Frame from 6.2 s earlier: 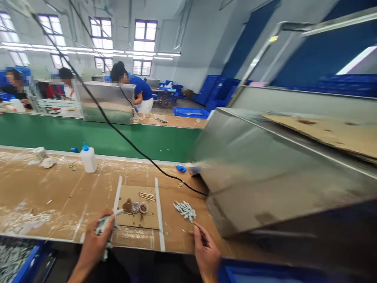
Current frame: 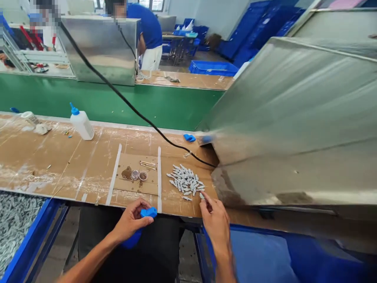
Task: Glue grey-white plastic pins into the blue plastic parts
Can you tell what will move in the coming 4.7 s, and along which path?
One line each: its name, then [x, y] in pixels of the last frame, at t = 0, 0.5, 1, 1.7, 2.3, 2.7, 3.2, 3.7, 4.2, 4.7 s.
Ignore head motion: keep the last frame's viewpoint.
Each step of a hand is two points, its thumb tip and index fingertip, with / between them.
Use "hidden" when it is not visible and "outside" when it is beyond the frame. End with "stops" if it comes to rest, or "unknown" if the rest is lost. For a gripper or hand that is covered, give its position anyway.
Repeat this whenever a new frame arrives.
blue plastic part: [148, 212] [149, 209] [144, 201] [146, 203] [141, 196] [149, 208] [149, 211] [149, 211] [147, 210] [144, 207]
grey-white plastic pin: [202, 197] [188, 201] [168, 180] [166, 198] [174, 194] [182, 198] [186, 202] [182, 201] [177, 194] [162, 184]
left hand: [153, 218]/[150, 211] [153, 212]/[155, 205] [146, 203]/[149, 195] [146, 206]/[147, 195] [140, 198]/[146, 192] [147, 206]/[155, 198] [150, 208]/[148, 203] [149, 208]/[151, 202] [148, 210]/[149, 204] [146, 206]/[148, 204]
right hand: [202, 200]/[199, 191] [186, 203]/[191, 202] [169, 182]/[172, 183] [172, 194]/[171, 192] [178, 195]/[178, 194] [186, 197]/[184, 196] [189, 198]/[188, 201] [185, 199]/[186, 199] [177, 196]/[180, 196] [163, 186]/[165, 181]

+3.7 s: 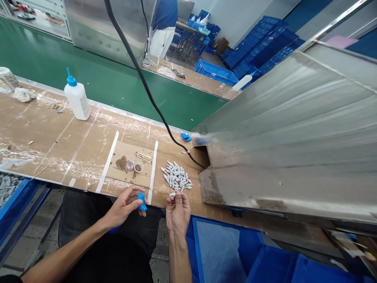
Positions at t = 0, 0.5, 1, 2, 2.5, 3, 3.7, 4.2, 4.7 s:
blue plastic part: [142, 202] [140, 201] [137, 198] [129, 192] [125, 189] [126, 189] [122, 195] [128, 209] [134, 196]
grey-white plastic pin: [173, 194] [170, 188] [157, 177] [133, 165] [139, 181] [136, 188] [131, 200] [139, 212] [146, 200]
left hand: [142, 199]/[144, 193] [141, 201]/[142, 195] [139, 197]/[141, 194] [129, 188]/[133, 190] [124, 185]/[128, 188] [127, 187]/[131, 189] [122, 201]/[127, 185] [129, 215]/[134, 204] [133, 201]/[139, 188]
right hand: [178, 193]/[177, 193] [170, 189]/[172, 190] [158, 179]/[160, 175] [136, 165]/[133, 161] [142, 184]/[142, 181] [139, 190]/[139, 187] [133, 205]/[131, 201] [142, 216]/[142, 215] [148, 203]/[147, 201]

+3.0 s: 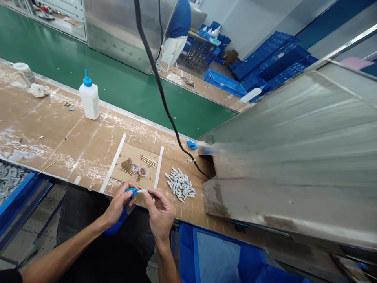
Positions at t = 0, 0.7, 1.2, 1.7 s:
blue plastic part: [132, 192] [129, 198] [135, 213] [140, 199]
grey-white plastic pin: [142, 191] [139, 203] [148, 217] [153, 205]
left hand: [133, 189]/[136, 191] [129, 204]/[134, 188] [136, 219]/[142, 208] [140, 205]/[146, 192]
right hand: [145, 194]/[145, 191] [139, 209]/[139, 205] [149, 221]/[151, 220] [156, 208]/[154, 206]

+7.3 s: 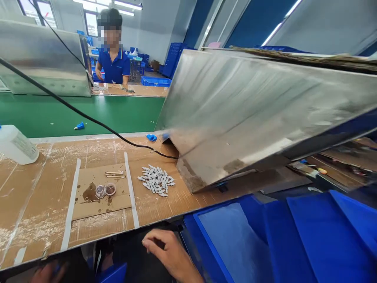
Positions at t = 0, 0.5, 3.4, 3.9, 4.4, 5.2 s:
blue plastic part: hidden [94, 278] outside outside hidden hidden
grey-white plastic pin: hidden hidden [133, 269] [131, 248] [137, 248] hidden
right hand: [145, 239]/[144, 248] [139, 180]/[138, 176] [126, 266]/[133, 260] [130, 247]/[132, 242] [135, 246]/[135, 241] [143, 257]/[158, 263]

